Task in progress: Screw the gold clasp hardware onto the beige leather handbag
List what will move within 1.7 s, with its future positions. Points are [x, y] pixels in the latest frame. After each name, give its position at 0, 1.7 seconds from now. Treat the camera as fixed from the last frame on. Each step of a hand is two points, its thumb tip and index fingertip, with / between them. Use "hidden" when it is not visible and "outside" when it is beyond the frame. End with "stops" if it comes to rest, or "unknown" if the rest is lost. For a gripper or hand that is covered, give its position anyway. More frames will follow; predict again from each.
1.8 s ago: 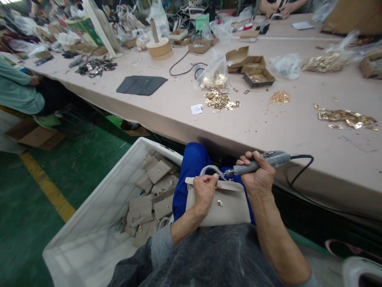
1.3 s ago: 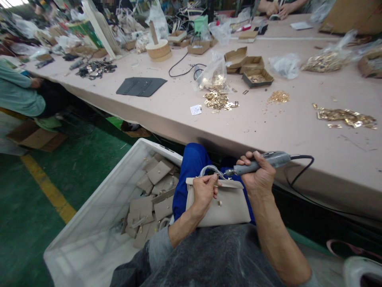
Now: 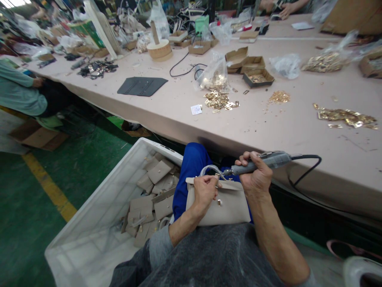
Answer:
grey corded electric screwdriver: [258, 164] [250, 166]
right hand: [252, 155]/[255, 158] [228, 161]/[234, 165]

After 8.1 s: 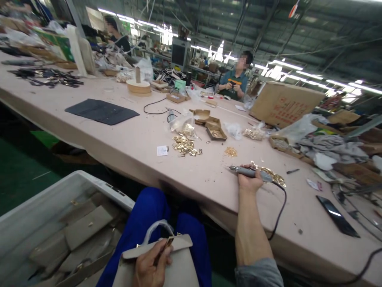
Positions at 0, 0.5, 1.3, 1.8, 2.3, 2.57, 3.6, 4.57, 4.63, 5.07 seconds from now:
beige leather handbag: [161, 265] [159, 262] [161, 261] [161, 262] [161, 264] [161, 265] [161, 265] [161, 266] [160, 267] [158, 286]
left hand: [169, 251]/[170, 239] [169, 250]/[170, 238] [171, 249]/[173, 237] [171, 249]/[172, 237] [171, 249]/[172, 238] [171, 248]/[173, 238] [171, 249]/[172, 238] [171, 249]/[173, 238] [172, 249]/[173, 238] [173, 240]/[177, 234]
right hand: [258, 169]/[255, 168] [258, 167]/[256, 167] [256, 165]/[254, 166] [257, 167]/[255, 167] [257, 168]/[255, 168] [257, 168]/[255, 168] [260, 166]/[256, 170] [260, 167]/[257, 173] stops

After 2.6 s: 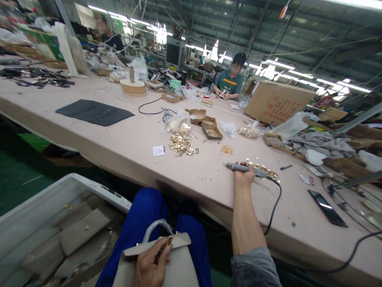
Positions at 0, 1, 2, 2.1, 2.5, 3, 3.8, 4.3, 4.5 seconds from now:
grey corded electric screwdriver: [247, 170] [247, 170] [247, 170] [247, 170] [245, 176] [210, 219] [201, 221] [198, 223] [202, 226]
beige leather handbag: [159, 265] [159, 265] [158, 266] [158, 267] [156, 286] [160, 285] [157, 286] outside outside
left hand: [169, 248]/[171, 238] [169, 249]/[170, 238] [169, 248]/[170, 238] [169, 248]/[171, 238] [170, 240]/[175, 234] [169, 243]/[175, 236] [168, 246]/[175, 237] [162, 251]/[166, 243] unknown
right hand: [252, 165]/[250, 165] [254, 164]/[251, 168] [255, 165]/[252, 170] [255, 165]/[252, 170] [256, 169]/[252, 173] [214, 205]/[209, 208] [203, 206]/[200, 211] [203, 205]/[200, 211] [208, 206]/[200, 216]

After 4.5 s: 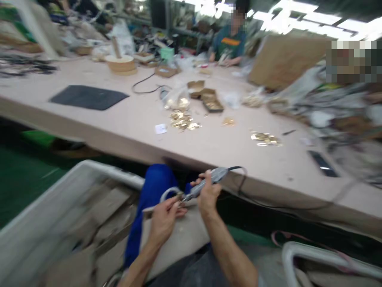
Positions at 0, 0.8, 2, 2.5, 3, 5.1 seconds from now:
grey corded electric screwdriver: [205, 183] [206, 183] [202, 193] [197, 192] [193, 190] hidden
beige leather handbag: [174, 227] [191, 215] [174, 234] [173, 233] [173, 233] outside
right hand: [208, 168]/[202, 177] [214, 170]/[212, 172] [187, 184]/[190, 186] unknown

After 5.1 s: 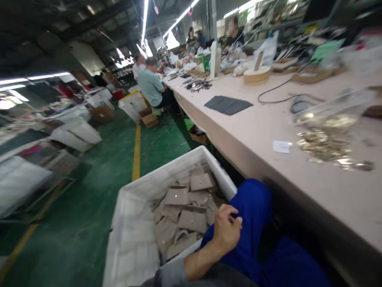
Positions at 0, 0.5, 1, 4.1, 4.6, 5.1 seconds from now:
left hand: [236, 217]/[236, 213] [276, 212]/[275, 209] outside unknown

